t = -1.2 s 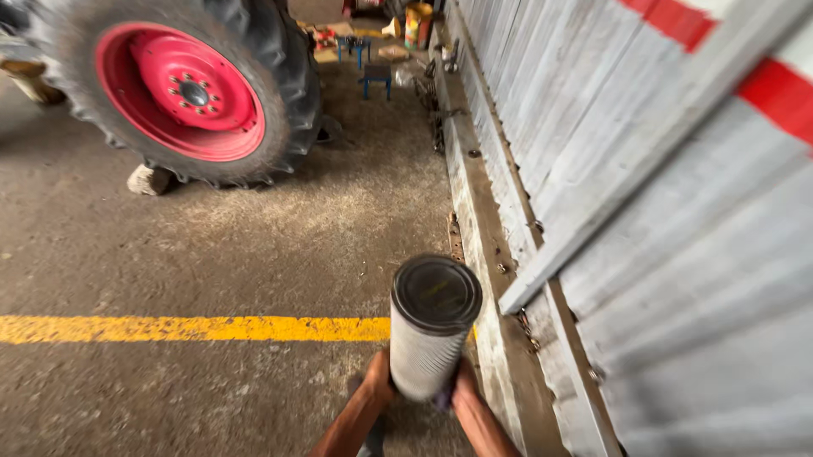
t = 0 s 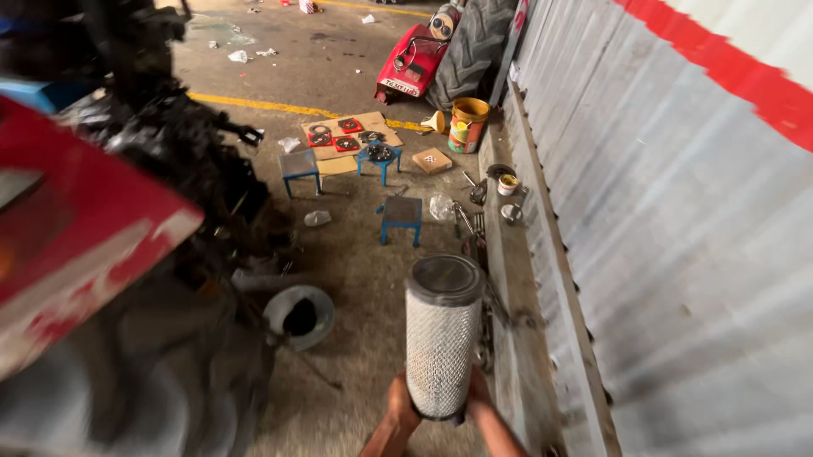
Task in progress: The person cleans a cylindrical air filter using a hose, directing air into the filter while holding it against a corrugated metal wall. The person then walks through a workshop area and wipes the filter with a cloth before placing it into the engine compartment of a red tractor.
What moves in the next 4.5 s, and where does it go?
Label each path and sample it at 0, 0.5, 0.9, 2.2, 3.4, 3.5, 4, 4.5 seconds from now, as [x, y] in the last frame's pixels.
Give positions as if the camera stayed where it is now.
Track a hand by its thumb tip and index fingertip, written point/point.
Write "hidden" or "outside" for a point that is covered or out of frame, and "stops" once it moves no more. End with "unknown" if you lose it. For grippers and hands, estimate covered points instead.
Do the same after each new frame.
cylindrical mesh air filter: [442, 338] [427, 191] [406, 133] [278, 42] outside outside outside outside
purple cloth: hidden [422, 238] [399, 165] hidden outside outside outside outside
left hand: [403, 362]/[424, 355] [399, 189]/[412, 200] [370, 134]/[379, 141] [277, 41]/[283, 44] outside outside outside outside
right hand: [461, 353]/[442, 349] [433, 205]/[420, 208] [403, 132]/[394, 136] [300, 33]/[294, 36] outside outside outside outside

